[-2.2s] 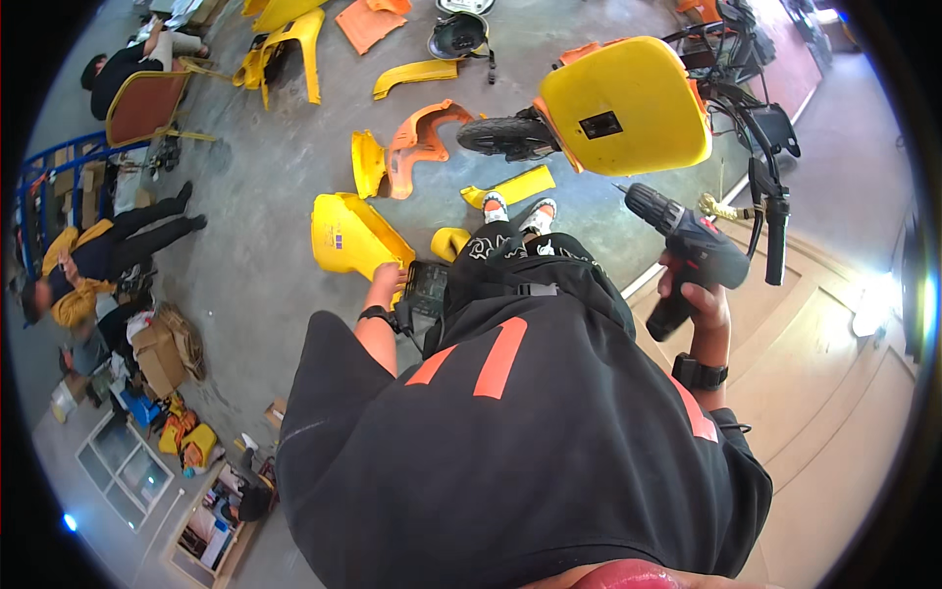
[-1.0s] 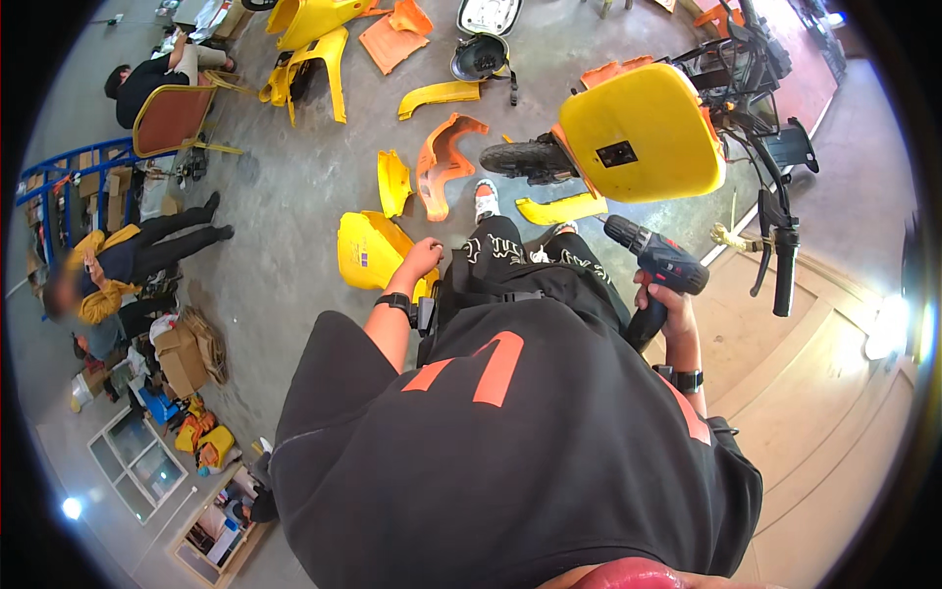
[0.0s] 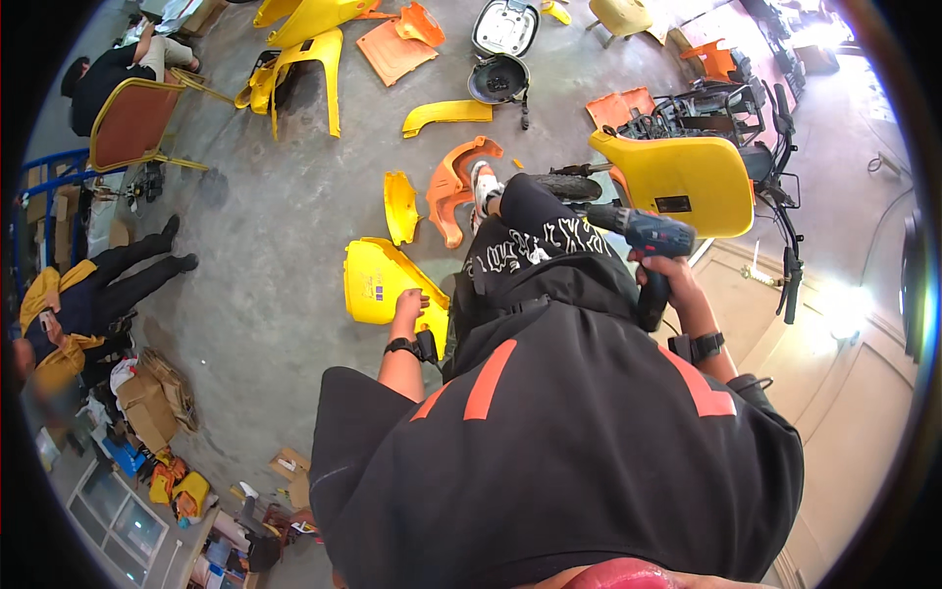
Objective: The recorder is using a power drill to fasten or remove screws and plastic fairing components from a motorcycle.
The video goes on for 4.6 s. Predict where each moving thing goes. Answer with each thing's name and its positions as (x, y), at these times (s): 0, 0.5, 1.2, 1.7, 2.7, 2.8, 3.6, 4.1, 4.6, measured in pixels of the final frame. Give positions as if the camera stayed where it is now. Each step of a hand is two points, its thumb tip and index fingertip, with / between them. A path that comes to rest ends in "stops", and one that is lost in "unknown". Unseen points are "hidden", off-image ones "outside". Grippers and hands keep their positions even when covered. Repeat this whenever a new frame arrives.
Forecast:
blue and black cordless drill: (653, 239) (639, 220) (663, 187) (673, 99) (675, 61) (673, 53) outside outside outside
left hand: (417, 289)/(423, 291) (391, 298)/(397, 298) (403, 223)/(405, 224) (581, 30)/(582, 44) (625, 20)/(636, 27) (609, 15)/(621, 22) (533, 26)/(533, 25) (523, 38)/(524, 39) (525, 40)/(524, 44)
right hand: (649, 261)/(640, 243) (634, 243)/(623, 227) (657, 204)/(646, 190) (676, 103)/(655, 95) (668, 51)/(664, 48) (668, 42)/(664, 40) outside outside outside

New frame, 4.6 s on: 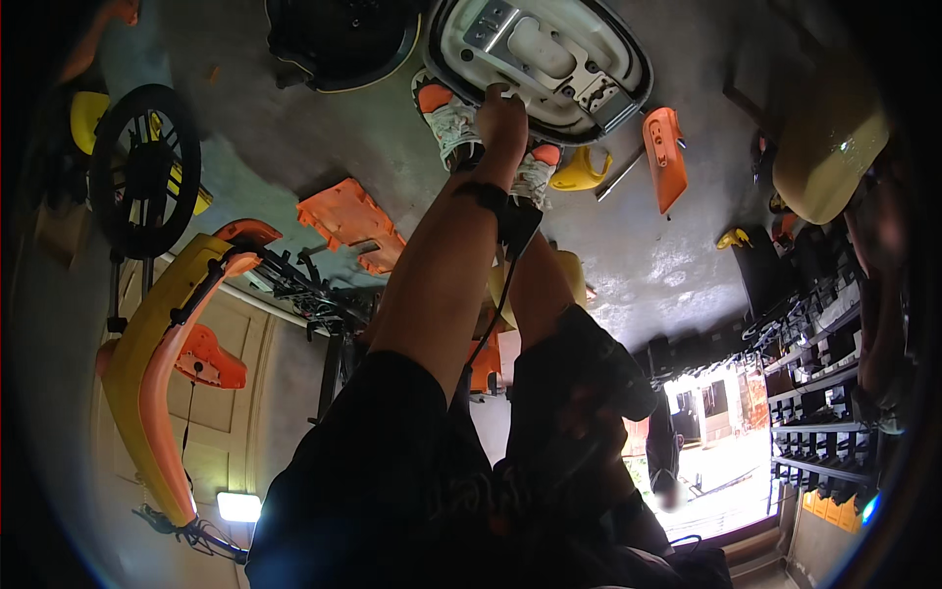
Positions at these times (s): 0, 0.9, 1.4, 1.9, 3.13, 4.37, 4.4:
blue and black cordless drill: (606, 368) (598, 376) (599, 373) (595, 376) (613, 437) outside outside
left hand: (510, 93)/(505, 87) (494, 76)/(481, 74) (505, 83)/(491, 82) (520, 89)/(511, 80) (490, 307)/(496, 297) outside outside
right hand: (615, 417)/(599, 392) (591, 420)/(572, 399) (600, 416)/(581, 392) (593, 410)/(570, 392) (588, 467)/(576, 441) outside outside

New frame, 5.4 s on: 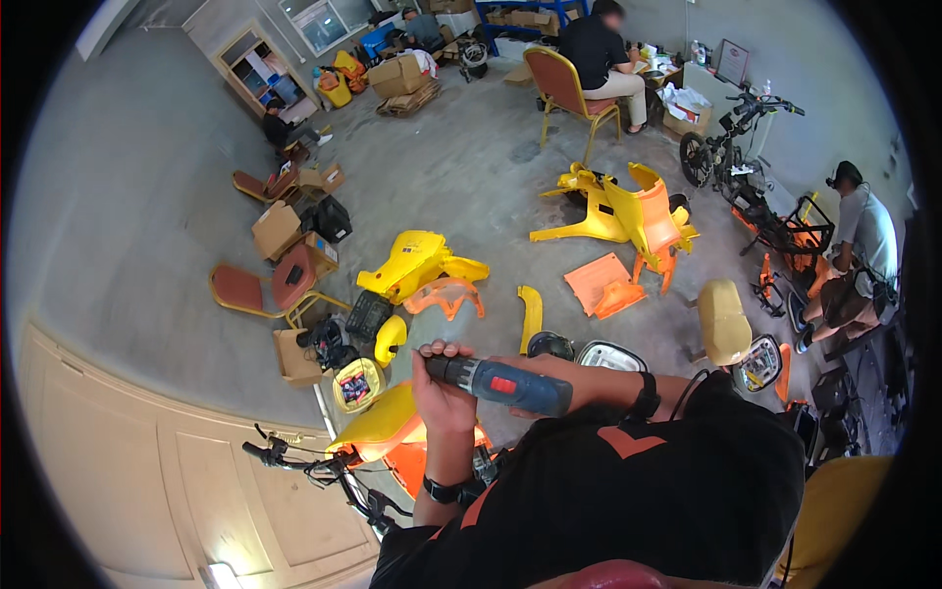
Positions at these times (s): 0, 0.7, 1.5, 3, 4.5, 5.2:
blue and black cordless drill: (512, 387) (512, 393) (514, 393) (508, 385) (495, 418) (540, 383)
black scooter handlebar: (336, 471) (336, 471) (336, 471) (336, 471) (326, 470) (324, 453)
left hand: (411, 351)/(428, 354) (419, 346)/(435, 352) (422, 348)/(437, 354) (425, 410)/(437, 404) (398, 530)/(394, 529) (400, 423)/(400, 420)
right hand: (517, 414)/(486, 363) (527, 415)/(491, 358) (527, 412)/(492, 359) (527, 403)/(487, 385) (512, 431)/(506, 427) (550, 395)/(549, 391)

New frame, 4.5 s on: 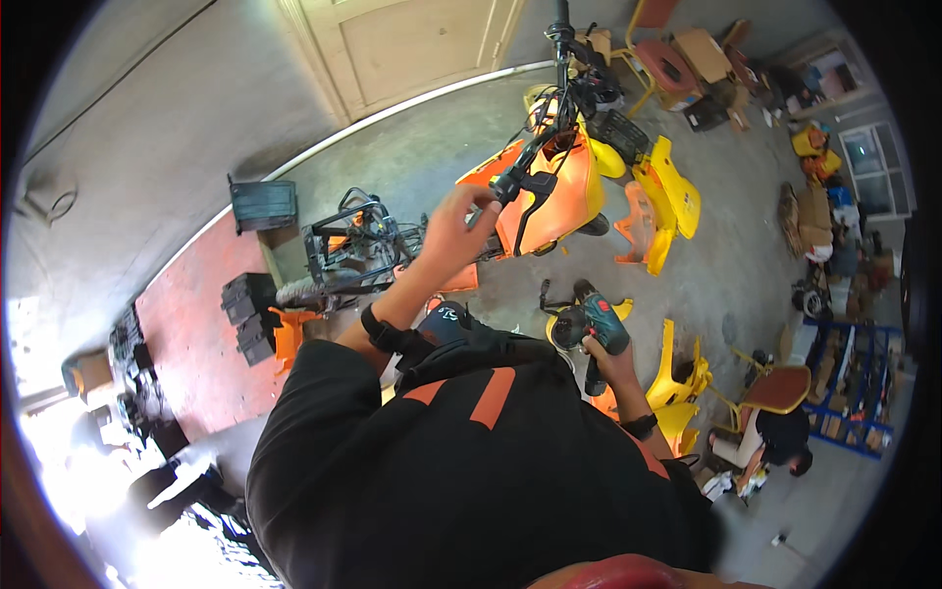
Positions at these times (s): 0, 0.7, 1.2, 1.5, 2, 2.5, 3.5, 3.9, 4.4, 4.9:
blue and black cordless drill: (603, 324) (597, 348) (598, 302) (592, 305) (590, 303) (576, 248) (565, 296) (569, 284) (578, 292) (582, 305)
left hand: (501, 212)/(495, 201) (627, 232)/(618, 224) (682, 178)/(684, 180) (471, 201)/(482, 200) (372, 424)/(376, 423) (385, 384)/(385, 387) (349, 327)/(357, 332) (375, 361)/(379, 366) (376, 344)/(380, 346) (377, 359)/(382, 363)
right hand: (588, 341)/(590, 332) (584, 358)/(586, 355) (591, 318)/(603, 288) (588, 321)/(593, 303) (591, 318)/(597, 323) (571, 259)/(573, 262) (551, 301)/(553, 299) (506, 275)/(505, 274) (569, 306)/(570, 307) (576, 322)/(580, 325)

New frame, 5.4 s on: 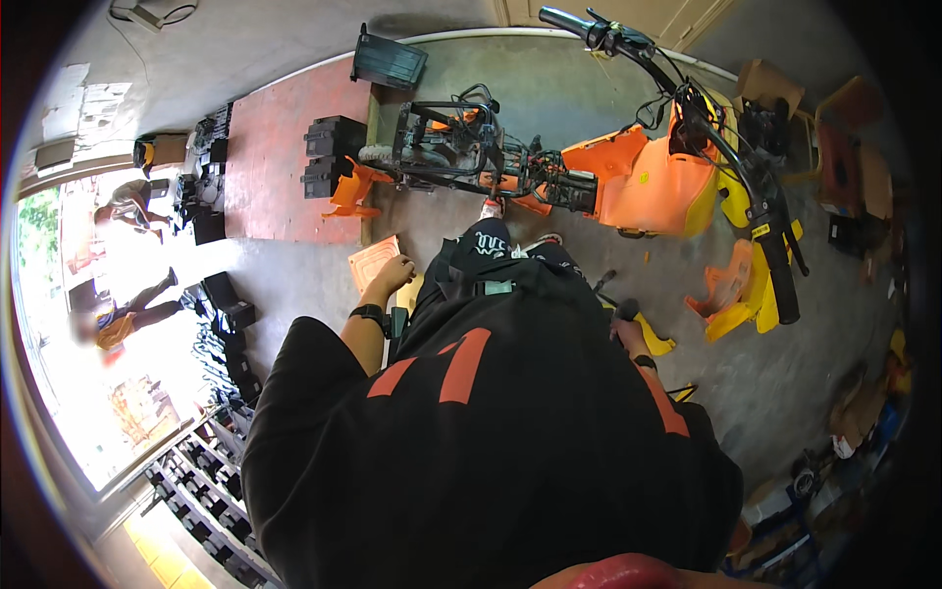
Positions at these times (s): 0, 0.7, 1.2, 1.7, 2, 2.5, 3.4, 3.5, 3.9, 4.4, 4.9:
blue and black cordless drill: (624, 312) (613, 322) (614, 320) (621, 306) (611, 312) (619, 304) (616, 308) (616, 316) (613, 328) (600, 321) (584, 313)
left hand: (411, 265)/(412, 266) (409, 263)/(410, 265) (413, 239)/(414, 242) (405, 268)/(408, 271) (403, 248)/(405, 251) (405, 271)/(408, 274) (402, 257)/(405, 263) (402, 253)/(406, 259) (408, 239)/(408, 246) (407, 207)/(409, 211) (389, 237)/(391, 244)
right hand: (613, 321)/(613, 329) (602, 329)/(602, 334) (601, 332)/(603, 337) (608, 317)/(609, 322) (602, 322)/(605, 327) (607, 313)/(610, 319) (603, 319)/(604, 326) (605, 328)/(606, 334) (592, 341)/(590, 346) (576, 325)/(579, 332) (564, 326)/(577, 332)

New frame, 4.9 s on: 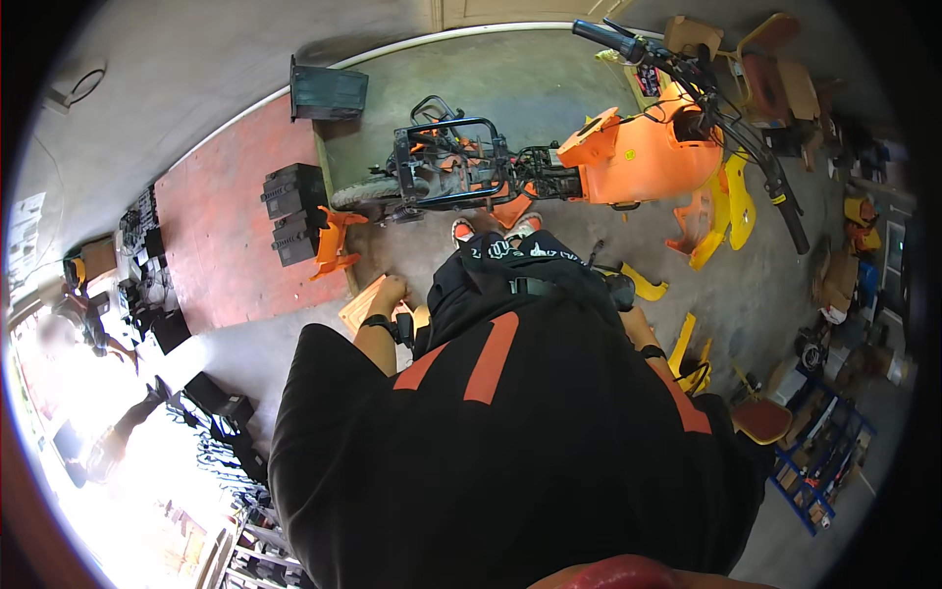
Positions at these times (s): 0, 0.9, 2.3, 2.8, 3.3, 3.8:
blue and black cordless drill: (621, 292) (626, 287) hidden (651, 250) (727, 226) (704, 238)
left hand: (406, 278)/(410, 284) (411, 275)/(416, 282) (461, 301)/(465, 309) (440, 250)/(442, 255) (519, 189)/(510, 192) (693, 177)/(703, 191)
right hand: (611, 308)/(618, 309) (613, 312)/(624, 310) (637, 252)/(638, 251) (648, 262)/(648, 266) (721, 241)/(707, 219) (687, 249)/(690, 230)

